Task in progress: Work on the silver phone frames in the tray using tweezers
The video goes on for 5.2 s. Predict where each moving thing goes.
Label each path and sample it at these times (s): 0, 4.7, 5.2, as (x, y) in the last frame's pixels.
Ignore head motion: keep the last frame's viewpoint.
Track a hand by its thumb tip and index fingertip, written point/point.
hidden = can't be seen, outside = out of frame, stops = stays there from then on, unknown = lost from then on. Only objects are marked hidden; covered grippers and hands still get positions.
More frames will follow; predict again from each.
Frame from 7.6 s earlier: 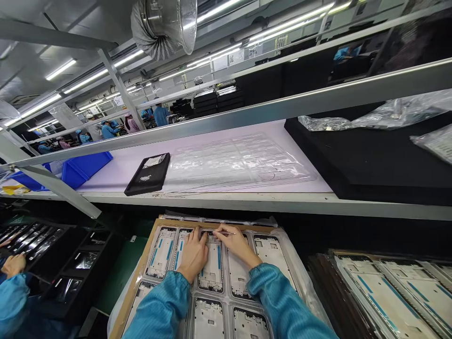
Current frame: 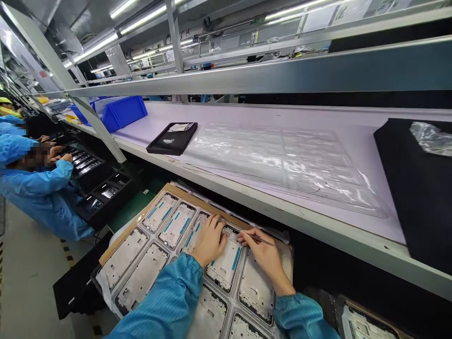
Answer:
silver phone frame: (256, 283) (256, 283) (260, 265)
left hand: (224, 235)/(228, 226) (257, 290)/(263, 280) (277, 279)/(265, 238)

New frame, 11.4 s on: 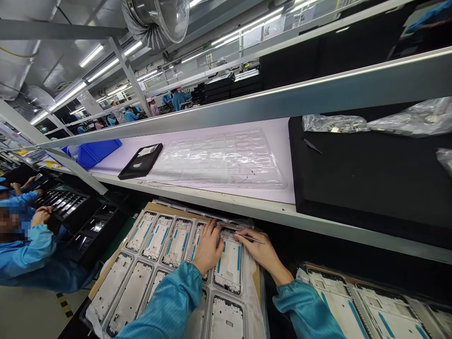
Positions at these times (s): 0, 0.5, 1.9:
left hand: (219, 240)/(224, 226) (221, 236)/(227, 235) (221, 238)/(226, 229)

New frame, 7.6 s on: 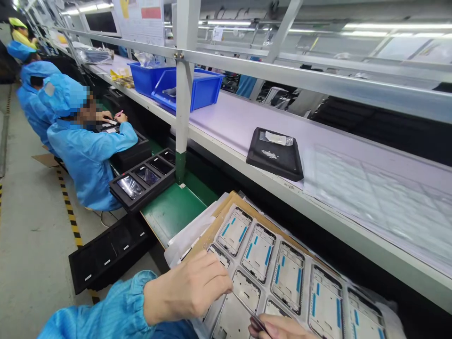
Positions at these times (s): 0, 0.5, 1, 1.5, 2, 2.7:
metal tweezers: hidden hidden (285, 311) (285, 313) (287, 315) (246, 277)
silver phone frame: (214, 268) (214, 268) (209, 278) (209, 278) (212, 285) (208, 287)
left hand: (229, 288)/(231, 293) (234, 285)/(232, 290) (225, 294)/(223, 259) (215, 296)/(222, 254) (204, 270)/(216, 251) (208, 264)/(216, 247)

